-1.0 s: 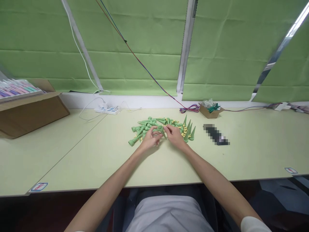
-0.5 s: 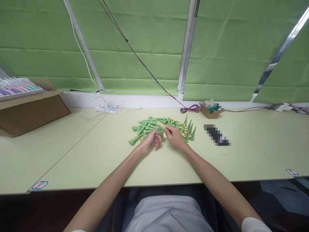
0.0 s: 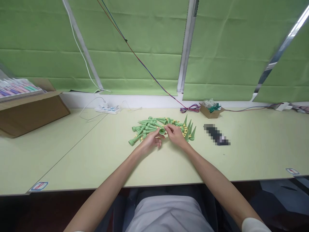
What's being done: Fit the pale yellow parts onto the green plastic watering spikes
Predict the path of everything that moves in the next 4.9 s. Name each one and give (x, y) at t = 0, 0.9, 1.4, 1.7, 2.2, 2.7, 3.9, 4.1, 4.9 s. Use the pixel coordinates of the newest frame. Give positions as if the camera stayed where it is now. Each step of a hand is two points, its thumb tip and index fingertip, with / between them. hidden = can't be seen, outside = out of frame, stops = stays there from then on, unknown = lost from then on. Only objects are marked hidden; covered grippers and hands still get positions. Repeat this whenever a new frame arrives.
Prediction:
left hand: (161, 127)/(164, 134) (164, 135)/(164, 131) (163, 135)/(165, 133) (162, 130)/(160, 131) (164, 129)/(165, 138) (166, 137)/(161, 136) (162, 131)/(162, 133) (164, 131)/(161, 132) (161, 128)/(161, 142)

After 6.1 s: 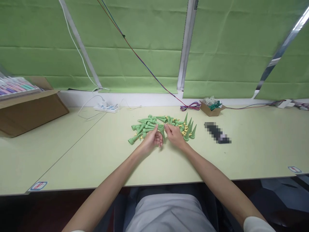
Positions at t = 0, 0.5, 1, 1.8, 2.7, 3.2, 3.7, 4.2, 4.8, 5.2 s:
pale yellow valve part: (165, 126) (166, 126) (166, 128) (166, 126) (166, 125) (164, 126) hidden hidden hidden (163, 134)
left hand: (158, 123)/(161, 139) (164, 129)/(164, 134) (166, 134)/(164, 135) (163, 128)/(164, 138) (163, 133)/(164, 131) (162, 128)/(163, 134) (164, 131)/(161, 138) (165, 132)/(161, 138) (163, 130)/(164, 133) (162, 130)/(161, 137)
right hand: (165, 125)/(169, 132) (166, 124)/(170, 132) (165, 125)/(170, 133) (166, 125)/(170, 133) (164, 123)/(169, 134) (164, 125)/(166, 134) (163, 126)/(168, 135) (163, 127)/(169, 135) (161, 129)/(167, 136) (158, 133)/(166, 138)

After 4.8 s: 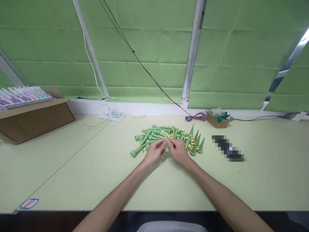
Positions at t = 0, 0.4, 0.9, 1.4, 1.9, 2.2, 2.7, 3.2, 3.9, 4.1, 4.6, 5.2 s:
green plastic watering spike: (167, 146) (167, 143) (166, 142) (167, 142) (168, 140) (168, 140) (168, 141) (167, 141) (165, 145) (165, 151) (163, 156) (163, 157)
pale yellow valve part: hidden (169, 146) (167, 146) (168, 146) (168, 144) (168, 146) (168, 148) (167, 147) (168, 147) (168, 155) stops
left hand: (169, 142)/(170, 145) (168, 142)/(166, 149) (168, 142)/(167, 151) (168, 145)/(164, 151) (170, 143)/(165, 149) (169, 143)/(164, 150) (168, 143)/(164, 151) (169, 140)/(168, 149) (168, 140)/(165, 144) (167, 147)/(165, 144) (163, 149)/(164, 146) (160, 143)/(161, 143)
right hand: (167, 140)/(173, 148) (163, 145)/(172, 151) (163, 146)/(169, 152) (161, 145)/(171, 153) (161, 144)/(170, 153) (161, 146)/(166, 154) (161, 146)/(164, 153) (161, 146)/(166, 154) (172, 135)/(175, 145) (176, 133)/(176, 141) (171, 141)/(170, 144) (167, 149)/(161, 149)

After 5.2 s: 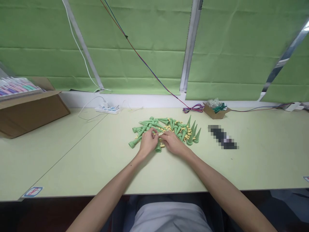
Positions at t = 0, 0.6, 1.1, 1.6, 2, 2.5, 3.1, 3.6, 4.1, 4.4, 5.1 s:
left hand: (157, 135)/(158, 135) (156, 135)/(158, 135) (158, 134)/(160, 135) (158, 134)/(160, 134) (158, 134)/(160, 134) (164, 138)/(165, 136) (163, 136)/(165, 136) (163, 132)/(165, 136) (162, 131)/(164, 138) (162, 130)/(163, 137) (162, 140)/(162, 143)
right hand: (164, 140)/(158, 140) (163, 140)/(163, 142) (167, 135)/(165, 135) (168, 136)/(167, 136) (168, 136)/(167, 137) (166, 133)/(165, 134) (164, 133)/(164, 137) (165, 130)/(163, 134) (165, 131)/(161, 131) (164, 132)/(161, 133) (166, 130)/(164, 131)

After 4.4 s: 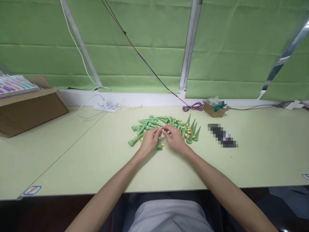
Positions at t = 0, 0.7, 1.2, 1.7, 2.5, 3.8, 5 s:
green plastic watering spike: (159, 146) (160, 146) (160, 147) (158, 137) (158, 135) (157, 131) (156, 130)
pale yellow valve part: (163, 145) (163, 145) (164, 146) (161, 134) stops
left hand: (161, 129)/(162, 136) (162, 138)/(161, 142) (162, 140)/(163, 144) (158, 130)/(161, 129) (157, 129)/(160, 128) (161, 130)/(160, 123) (160, 129)/(157, 119)
right hand: (163, 131)/(160, 131) (166, 129)/(164, 129) (166, 129)/(164, 130) (166, 128)/(164, 129) (165, 131)/(166, 135) stops

